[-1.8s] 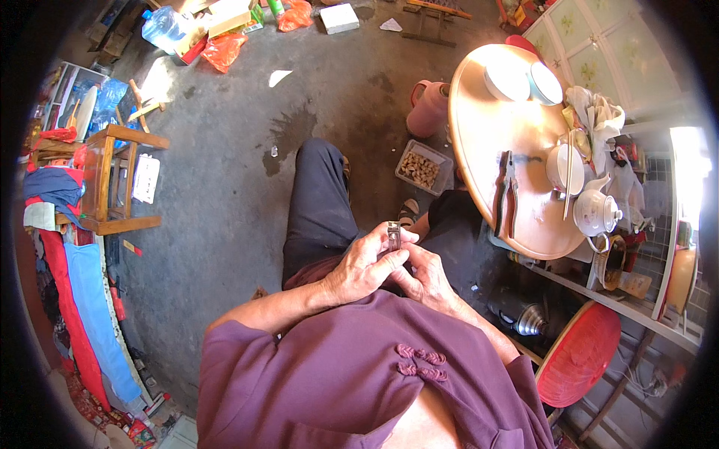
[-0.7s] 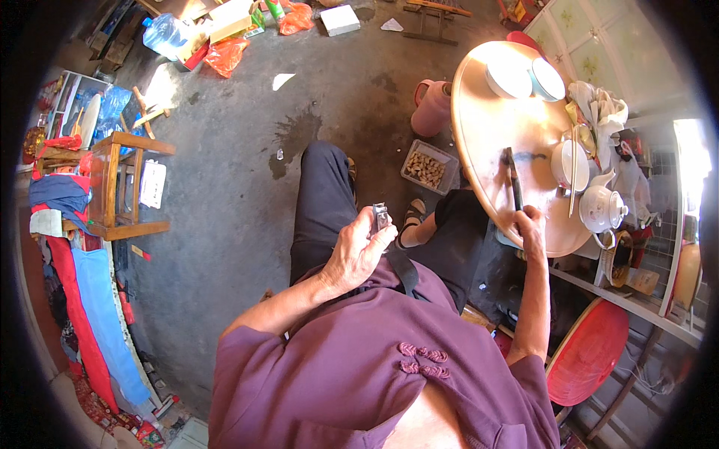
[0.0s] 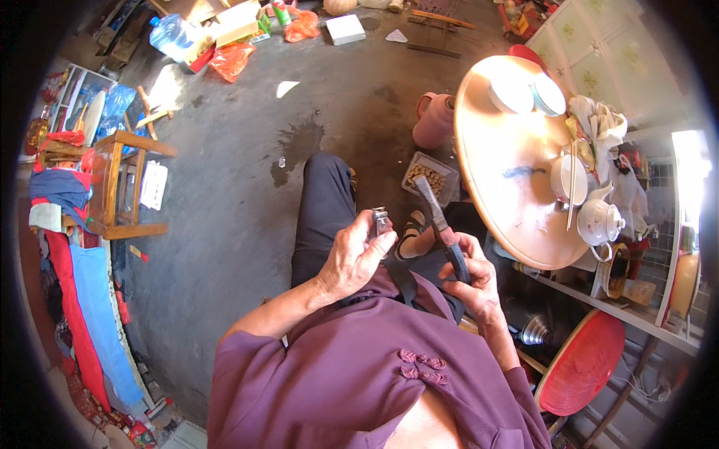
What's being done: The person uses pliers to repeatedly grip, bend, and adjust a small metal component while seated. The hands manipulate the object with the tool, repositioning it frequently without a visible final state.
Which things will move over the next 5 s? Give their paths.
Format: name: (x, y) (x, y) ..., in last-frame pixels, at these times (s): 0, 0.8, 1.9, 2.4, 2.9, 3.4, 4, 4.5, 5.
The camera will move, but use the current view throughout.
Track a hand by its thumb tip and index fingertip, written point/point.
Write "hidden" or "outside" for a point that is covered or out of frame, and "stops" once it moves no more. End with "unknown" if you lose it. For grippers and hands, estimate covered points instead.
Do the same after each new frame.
pliers with red and black handles: (444, 230) (417, 226) (420, 233) (386, 240) (381, 243) (384, 251) (385, 268) stops
small metal nail clipper: (380, 221) (398, 235) (367, 210) (336, 182) (346, 187) (355, 192) (357, 211) stops
left hand: (389, 233)/(386, 228) (404, 253)/(405, 243) (378, 221)/(375, 210) (346, 189)/(334, 167) (345, 199)/(341, 169) (353, 208)/(351, 178) (369, 218)/(354, 195) stops
right hand: (445, 290)/(442, 276) (429, 292)/(417, 271) (458, 315)/(438, 295) (435, 316)/(403, 289) (438, 321)/(402, 293) (435, 324)/(405, 299) (438, 335)/(413, 318) (439, 338)/(416, 323) (436, 337)/(415, 323)

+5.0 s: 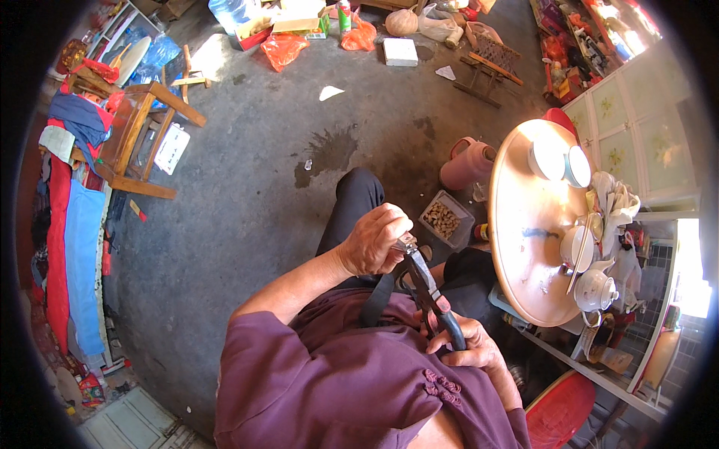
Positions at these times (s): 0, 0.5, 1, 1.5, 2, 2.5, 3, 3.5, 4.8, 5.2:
pliers with red and black handles: (434, 300) (441, 294) (433, 278) (432, 280) (434, 289) (434, 296) (431, 295) (433, 284) (427, 303) (424, 305)
small metal nail clipper: (404, 242) (394, 218) (400, 215) (406, 222) (405, 231) (404, 238) (401, 239) (398, 222) (381, 267) (377, 269)
left hand: (409, 248)/(411, 225) (402, 226)/(396, 211) (403, 225)/(396, 209) (416, 237)/(402, 210) (410, 242)/(408, 211) (403, 237)/(411, 219) (403, 237)/(404, 221) (402, 233)/(398, 219) (381, 276)/(376, 275) (379, 277)/(370, 278)
right hand: (445, 368)/(430, 352) (446, 365)/(429, 343) (444, 355)/(424, 328) (447, 357)/(425, 330) (447, 362)/(428, 338) (447, 367)/(428, 344) (445, 365)/(426, 344) (450, 358)/(429, 333) (464, 359)/(439, 340) (461, 359)/(435, 340)

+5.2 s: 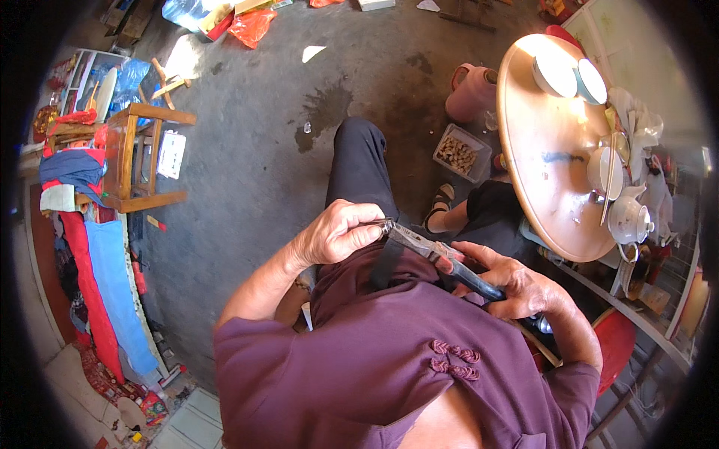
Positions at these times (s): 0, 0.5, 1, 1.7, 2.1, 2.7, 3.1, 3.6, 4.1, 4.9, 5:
pliers with red and black handles: (440, 256) (439, 260) (441, 269) (444, 267) (444, 272) (445, 267) (449, 259) (451, 255) (453, 253) (446, 262) (445, 262)
small metal nail clipper: (380, 224) (376, 232) (374, 243) (381, 256) (381, 253) (379, 249) (382, 237) (381, 245) (379, 252) (375, 231) (373, 228)
left hand: (382, 234)/(376, 235) (379, 243)/(371, 238) (375, 255)/(370, 242) (385, 265)/(370, 243) (384, 261)/(369, 240) (383, 257)/(369, 234) (387, 247)/(374, 228) (383, 255)/(367, 234) (379, 262)/(365, 241) (370, 234)/(369, 248) (367, 229)/(370, 247)
right hand: (489, 313)/(458, 295) (485, 314)/(457, 293) (492, 315)/(464, 293) (496, 289)/(490, 274) (487, 301)/(473, 286) (487, 308)/(470, 295) (492, 314)/(468, 300) (495, 296)/(465, 278) (497, 273)/(480, 253) (485, 310)/(468, 292) (480, 308)/(464, 290)

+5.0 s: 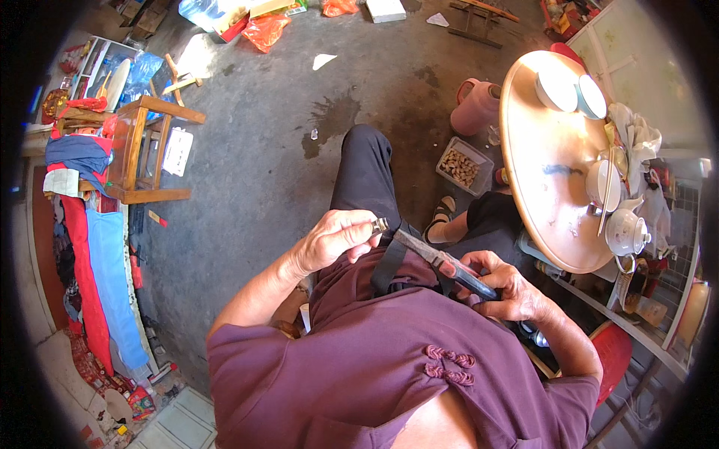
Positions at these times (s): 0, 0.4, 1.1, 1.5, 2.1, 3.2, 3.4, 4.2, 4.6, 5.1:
small metal nail clipper: (377, 227) (369, 224) (363, 212) (363, 213) (369, 223) (382, 242) (383, 243) (385, 250) (384, 249) (386, 240)
left hand: (372, 227)/(373, 246) (359, 220)/(369, 243) (352, 200)/(367, 230) (349, 201)/(364, 233) (365, 217)/(364, 242) (381, 245)/(365, 254) (382, 246)/(366, 257) (383, 251)/(368, 265) (382, 250)/(366, 265) (383, 245)/(372, 256)
right hand: (479, 311)/(464, 292) (487, 299)/(469, 283) (475, 306)/(457, 293) (481, 315)/(460, 302) (481, 310)/(458, 295) (489, 315)/(465, 300) stops

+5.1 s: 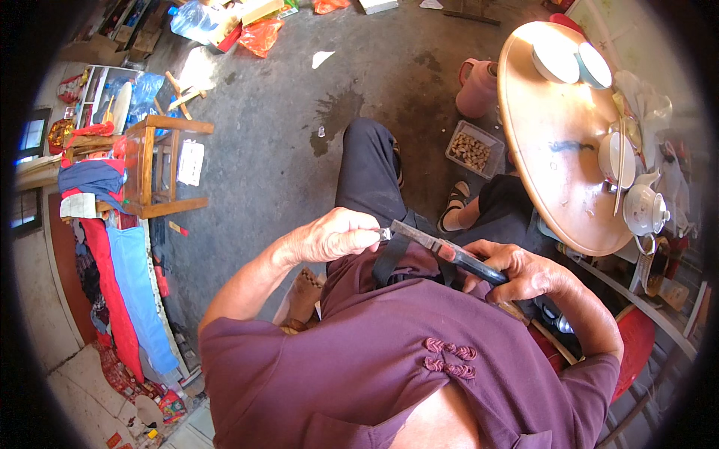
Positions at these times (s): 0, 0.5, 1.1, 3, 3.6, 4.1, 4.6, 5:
pliers with red and black handles: (444, 250) (448, 250) (444, 250) (446, 245) (446, 244) (444, 238) stops
small metal nail clipper: (383, 235) (384, 234) (378, 229) (385, 213) (383, 198) (387, 193) (390, 191) (393, 189)
left hand: (378, 240)/(372, 252) (379, 240)/(375, 249) (379, 237)/(375, 243) (385, 223)/(377, 214) (385, 207)/(374, 191) (386, 203)/(377, 187) (389, 201)/(379, 183) (397, 202)/(384, 180)
right hand: (494, 306)/(468, 290) (500, 302)/(470, 286) (498, 305)/(467, 289) (487, 295)/(462, 265) (481, 312)/(458, 288) (479, 310)/(455, 285) stops

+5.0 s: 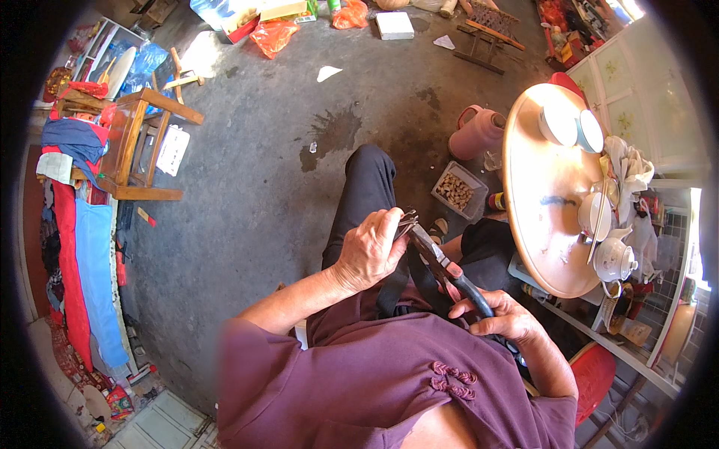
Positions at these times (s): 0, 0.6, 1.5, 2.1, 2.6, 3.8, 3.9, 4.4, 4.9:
pliers with red and black handles: (447, 271) (449, 274) (442, 287) (488, 234) (479, 197) (477, 223) (477, 223) (473, 222) (464, 216)
small metal nail clipper: (406, 222) (408, 224) (405, 234) (410, 209) (447, 244) (451, 243) (451, 246) (444, 243) (435, 238)
left hand: (406, 234)/(400, 212) (406, 236)/(404, 215) (399, 241)/(400, 220) (410, 217)/(405, 200) (448, 251)/(444, 233) (455, 250)/(460, 237) (455, 254)/(459, 241) (444, 257)/(449, 244) (436, 248)/(441, 240)
right hand: (472, 337)/(451, 315) (471, 340)/(453, 319) (463, 346)/(448, 329) (475, 303)/(472, 276) (446, 260)/(447, 233) (434, 271)/(452, 238) (433, 273)/(450, 240) (432, 270)/(447, 242) (429, 272)/(440, 237)

